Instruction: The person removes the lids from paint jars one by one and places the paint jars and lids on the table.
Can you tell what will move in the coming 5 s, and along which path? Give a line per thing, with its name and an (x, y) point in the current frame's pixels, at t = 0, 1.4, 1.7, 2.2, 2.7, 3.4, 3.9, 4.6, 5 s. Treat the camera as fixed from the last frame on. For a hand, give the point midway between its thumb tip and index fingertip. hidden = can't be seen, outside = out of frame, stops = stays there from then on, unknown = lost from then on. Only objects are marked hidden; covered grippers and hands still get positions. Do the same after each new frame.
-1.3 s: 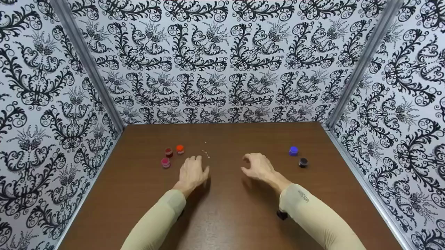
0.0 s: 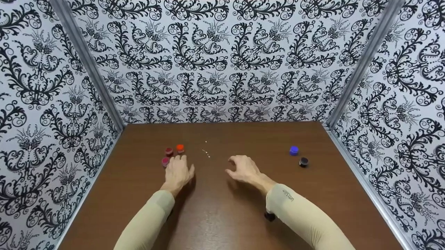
small magenta paint jar: (165, 164) (165, 164) (165, 164) (165, 164) (165, 164) (166, 162) (166, 163) (172, 161) (176, 159)
magenta paint jar lid: (165, 160) (165, 160) (165, 160) (165, 160) (165, 160) (165, 160) (166, 160) (171, 158) (175, 156)
left hand: (190, 164) (172, 163) (167, 164) (164, 168) (165, 169) (168, 164) (169, 166) (175, 162) (178, 160)
right hand: (229, 168) (210, 165) (207, 165) (203, 165) (199, 166) (197, 168) (195, 169) (198, 165) (198, 164)

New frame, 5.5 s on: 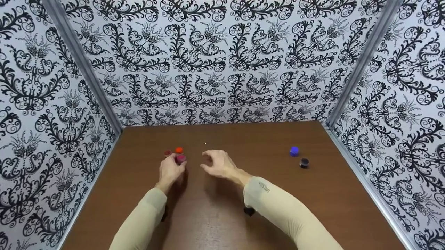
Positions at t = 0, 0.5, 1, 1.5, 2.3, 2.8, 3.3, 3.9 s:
small magenta paint jar: (181, 161) (191, 160) (202, 161) (214, 161) (225, 162) stops
magenta paint jar lid: (181, 158) (191, 157) (203, 158) (214, 158) (226, 159) stops
left hand: (184, 162) (195, 161) (207, 163) (218, 163) (228, 165) (230, 164) (230, 162) (233, 166)
right hand: (203, 162) (211, 156) (215, 158) (219, 159) (225, 163) stops

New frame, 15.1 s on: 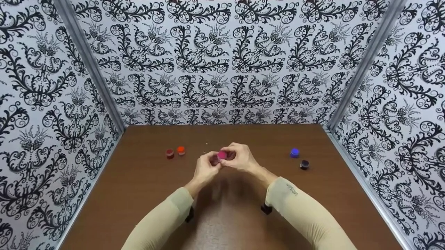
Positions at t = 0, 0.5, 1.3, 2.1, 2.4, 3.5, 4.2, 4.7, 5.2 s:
small magenta paint jar: (220, 159) (220, 159) (218, 160) (212, 155) (209, 153) (206, 148) (206, 153) stops
magenta paint jar lid: (222, 155) (222, 154) (222, 156) (221, 155) (221, 157) (215, 170) (213, 178) stops
left hand: (225, 162) (225, 162) (224, 162) (217, 158) (213, 155) (210, 150) (209, 155) stops
right hand: (222, 158) (223, 158) (221, 158) (221, 158) (220, 159) (215, 172) (213, 182) stops

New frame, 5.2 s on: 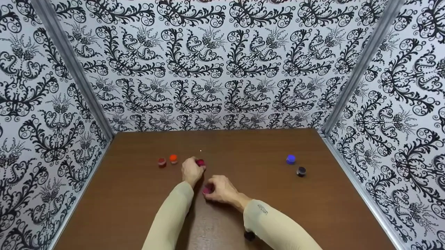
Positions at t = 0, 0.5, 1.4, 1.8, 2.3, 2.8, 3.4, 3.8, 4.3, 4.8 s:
left hand: (203, 166) (202, 165) (195, 161) (186, 162) (174, 166) (166, 165) stops
right hand: (208, 194) (207, 194) (218, 178) (214, 175) (209, 175) (206, 177) (202, 180) stops

